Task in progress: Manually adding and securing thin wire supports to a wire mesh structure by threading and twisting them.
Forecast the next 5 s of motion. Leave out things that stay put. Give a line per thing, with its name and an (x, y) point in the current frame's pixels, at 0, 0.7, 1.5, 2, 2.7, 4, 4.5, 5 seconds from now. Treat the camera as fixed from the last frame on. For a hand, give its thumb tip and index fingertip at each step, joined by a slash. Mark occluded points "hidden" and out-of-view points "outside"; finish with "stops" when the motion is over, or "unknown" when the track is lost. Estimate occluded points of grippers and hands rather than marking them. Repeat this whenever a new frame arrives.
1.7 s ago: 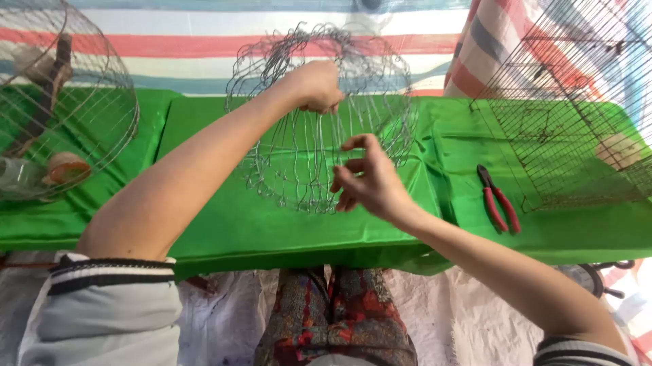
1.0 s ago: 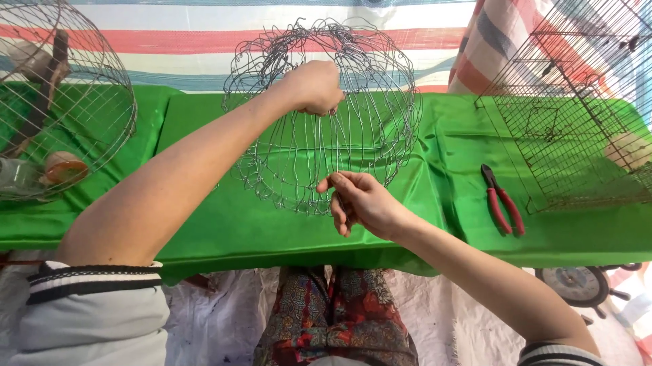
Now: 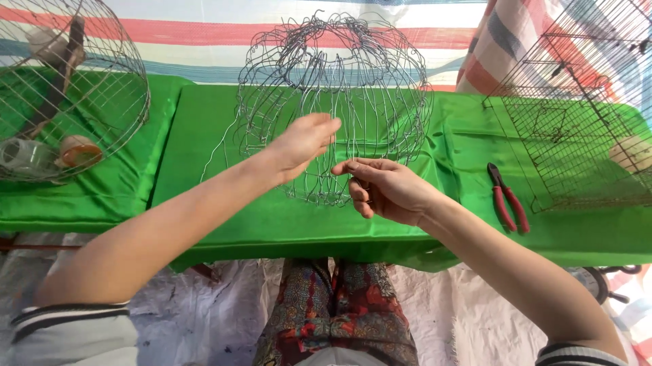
thin wire strand: (335, 137) (342, 143) (343, 153) (342, 155) (336, 154) stops
left hand: (341, 115)/(326, 118) (324, 113)/(351, 114) (332, 118)/(348, 114) (331, 120)/(342, 108) (331, 124)/(340, 103) (325, 130)/(340, 125) (340, 132)/(348, 127) (339, 135)/(348, 128)
right hand: (352, 163)/(337, 170) (345, 165)/(336, 187) (298, 58)/(342, 82) (305, 48)/(341, 79) stops

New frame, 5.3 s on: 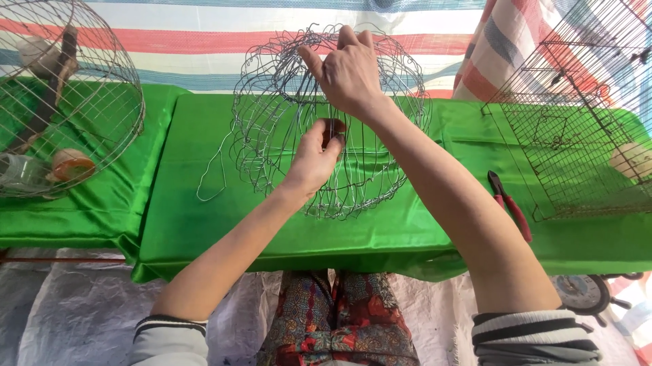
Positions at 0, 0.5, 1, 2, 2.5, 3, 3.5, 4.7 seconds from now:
thin wire strand: (337, 153) (336, 151) (339, 148) (337, 142) (332, 139) stops
left hand: (341, 142)/(346, 130) (340, 141)/(346, 128) (341, 134)/(348, 125) (328, 127)/(340, 127) (322, 125)/(335, 127) stops
right hand: (301, 50)/(336, 84) (302, 49)/(335, 83) (304, 40)/(334, 73) (341, 84)/(344, 75) (329, 92)/(353, 102) (335, 90)/(352, 100) (333, 104)/(347, 103) (334, 105)/(346, 102)

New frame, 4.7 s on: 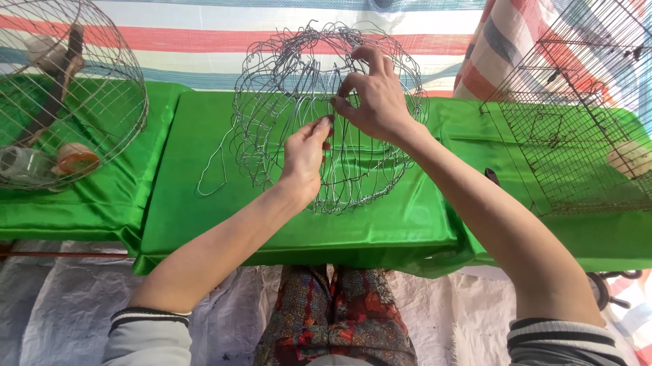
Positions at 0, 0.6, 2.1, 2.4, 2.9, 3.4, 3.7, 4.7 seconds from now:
right hand: (336, 102)/(347, 99) (334, 97)/(348, 98) (338, 103)/(348, 102) (337, 102)/(347, 101) (333, 123)/(342, 105) (332, 143)/(340, 100) (337, 132)/(342, 122) (331, 121)/(335, 122)

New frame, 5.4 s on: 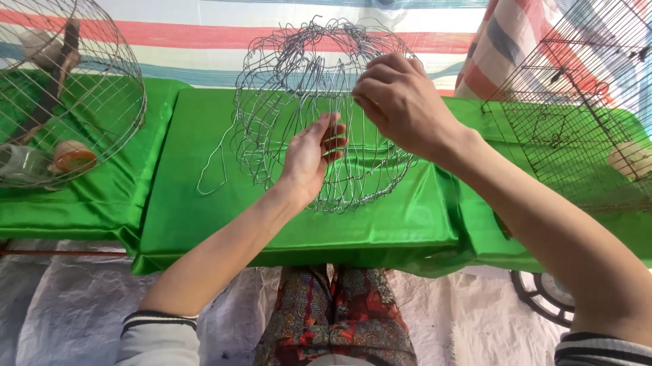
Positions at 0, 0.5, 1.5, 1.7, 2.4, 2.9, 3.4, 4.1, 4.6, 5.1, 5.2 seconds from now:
thin wire strand: (337, 132) (348, 141) (355, 138) (353, 138) (356, 142) (357, 144) stops
left hand: (326, 116)/(339, 119) (345, 128)/(350, 131) (352, 127)/(354, 125) (351, 127)/(354, 124) (351, 126)/(354, 123) (351, 125)/(353, 122) (362, 156)/(365, 148) (361, 150)/(364, 144) stops
right hand: (352, 100)/(356, 95) (356, 165)/(354, 162) (349, 170)/(353, 167) (362, 173)/(364, 171) (370, 188)/(372, 189) (367, 198)/(369, 193) (367, 199)/(366, 190) (368, 194)/(361, 180) (367, 193)/(358, 186) stops

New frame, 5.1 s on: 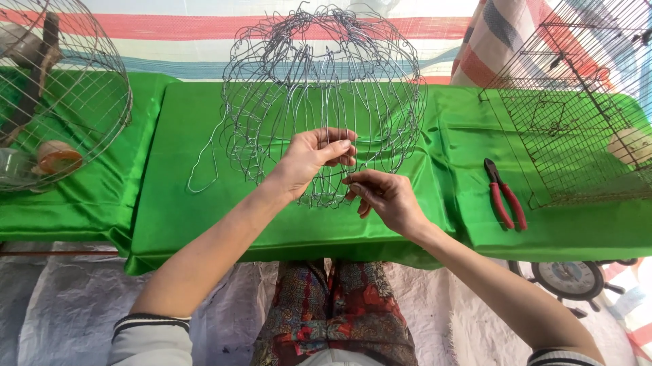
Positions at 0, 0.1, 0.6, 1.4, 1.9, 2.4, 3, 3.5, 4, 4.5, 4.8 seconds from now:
thin wire strand: (346, 142) (346, 143) (347, 145) (347, 140) (346, 125) (347, 124) (344, 125) (340, 132) (338, 138) stops
left hand: (349, 143)/(352, 135) (349, 146)/(352, 138) (349, 174)/(350, 163) (348, 158)/(351, 155) (346, 141)/(348, 136) (346, 140)/(345, 132) (345, 142)/(343, 133) (338, 145)/(338, 142) (338, 157)/(336, 150) (340, 162)/(340, 155) (340, 160)/(338, 156)
right hand: (354, 187)/(346, 181) (355, 190)/(346, 183) (356, 194)/(348, 184) (360, 184)/(354, 177) (372, 168)/(364, 159) (362, 164)/(361, 129) (359, 171)/(350, 139) (353, 186)/(356, 146) (349, 192)/(344, 187) (352, 191)/(345, 194) (348, 192)/(340, 188)

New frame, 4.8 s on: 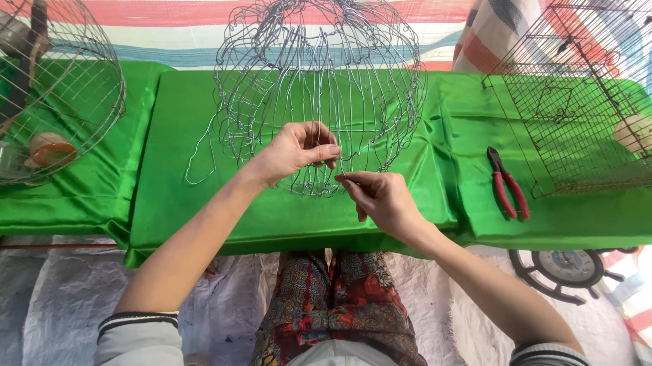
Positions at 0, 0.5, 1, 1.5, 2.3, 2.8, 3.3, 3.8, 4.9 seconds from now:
left hand: (337, 152)/(336, 147) (340, 151)/(340, 145) (340, 154)/(342, 147) (338, 158)/(340, 151) (316, 109)/(315, 88) (323, 95)/(333, 73) (325, 76)/(332, 71) (322, 72)/(328, 72) (319, 75)/(326, 74)
right hand: (347, 184)/(338, 180) (348, 183)/(336, 179) (339, 185)/(334, 196) (341, 181)/(335, 200) (340, 180)/(339, 210) (339, 178)/(339, 205) (335, 176)/(338, 206) (334, 178)/(342, 208) (336, 180)/(352, 210)

